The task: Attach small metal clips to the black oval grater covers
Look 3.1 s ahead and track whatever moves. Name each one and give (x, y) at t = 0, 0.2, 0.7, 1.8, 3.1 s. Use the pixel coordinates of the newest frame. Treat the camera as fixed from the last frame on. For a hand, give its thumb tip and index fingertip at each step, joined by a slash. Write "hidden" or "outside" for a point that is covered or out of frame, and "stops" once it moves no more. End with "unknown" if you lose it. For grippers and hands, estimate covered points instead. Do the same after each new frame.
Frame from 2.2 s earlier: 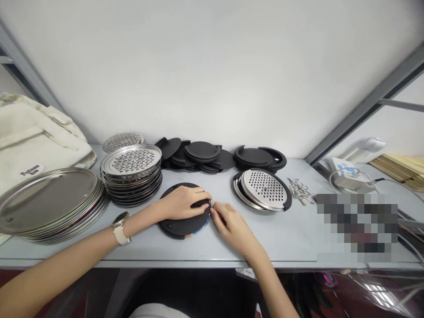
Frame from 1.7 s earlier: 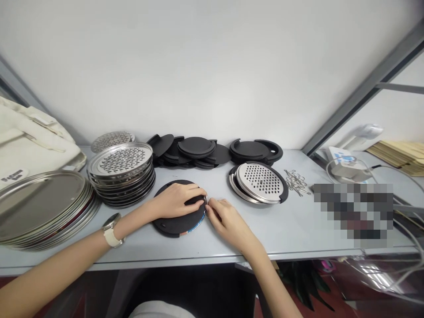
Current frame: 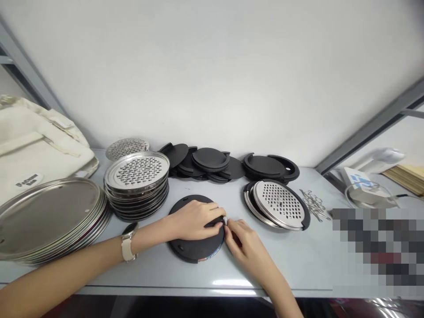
right hand: (227, 229)/(228, 240) (228, 227)/(228, 239) (227, 227)/(225, 236) (226, 223)/(223, 230) (227, 224)/(223, 232)

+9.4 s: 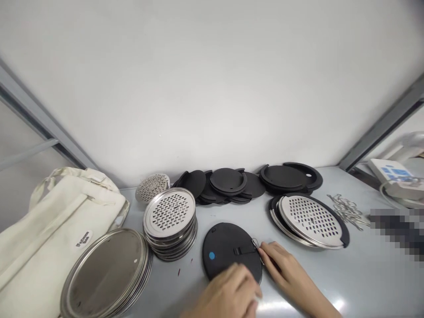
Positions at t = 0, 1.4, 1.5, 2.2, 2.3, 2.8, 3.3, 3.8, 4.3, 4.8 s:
black oval grater cover: (231, 258) (222, 246) (222, 245) (222, 248) (222, 247) (223, 247) stops
small metal clip: (256, 244) hidden hidden (237, 221) (236, 220) (239, 223) (242, 225) stops
right hand: (261, 251)/(260, 262) (236, 219)/(243, 231) (236, 219)/(243, 231) (237, 219)/(247, 233) (238, 220)/(249, 234) (240, 225)/(255, 236) (243, 228)/(254, 238) (243, 228)/(256, 238) (245, 230)/(257, 237) (247, 231)/(259, 236)

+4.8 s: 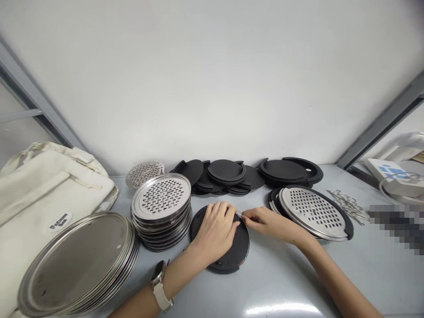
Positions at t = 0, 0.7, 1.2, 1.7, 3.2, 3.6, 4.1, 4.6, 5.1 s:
right hand: (245, 220)/(258, 225) (241, 217)/(255, 227) (242, 218)/(255, 228) (241, 218)/(254, 228) (241, 218)/(253, 227) (240, 218)/(250, 230) (241, 219)/(251, 231) (240, 217)/(244, 230) (240, 216)/(244, 230)

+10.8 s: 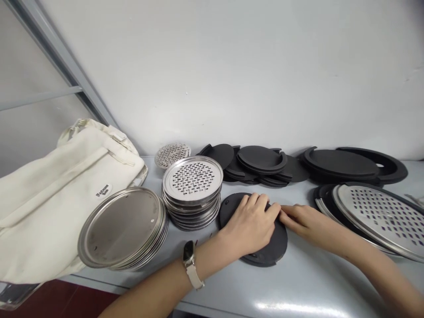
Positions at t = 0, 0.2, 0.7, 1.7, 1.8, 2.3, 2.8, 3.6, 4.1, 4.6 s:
right hand: (277, 213)/(289, 227) (278, 214)/(292, 228) (278, 212)/(285, 226) (277, 211)/(281, 224) (277, 211)/(281, 225) (278, 212)/(283, 226) stops

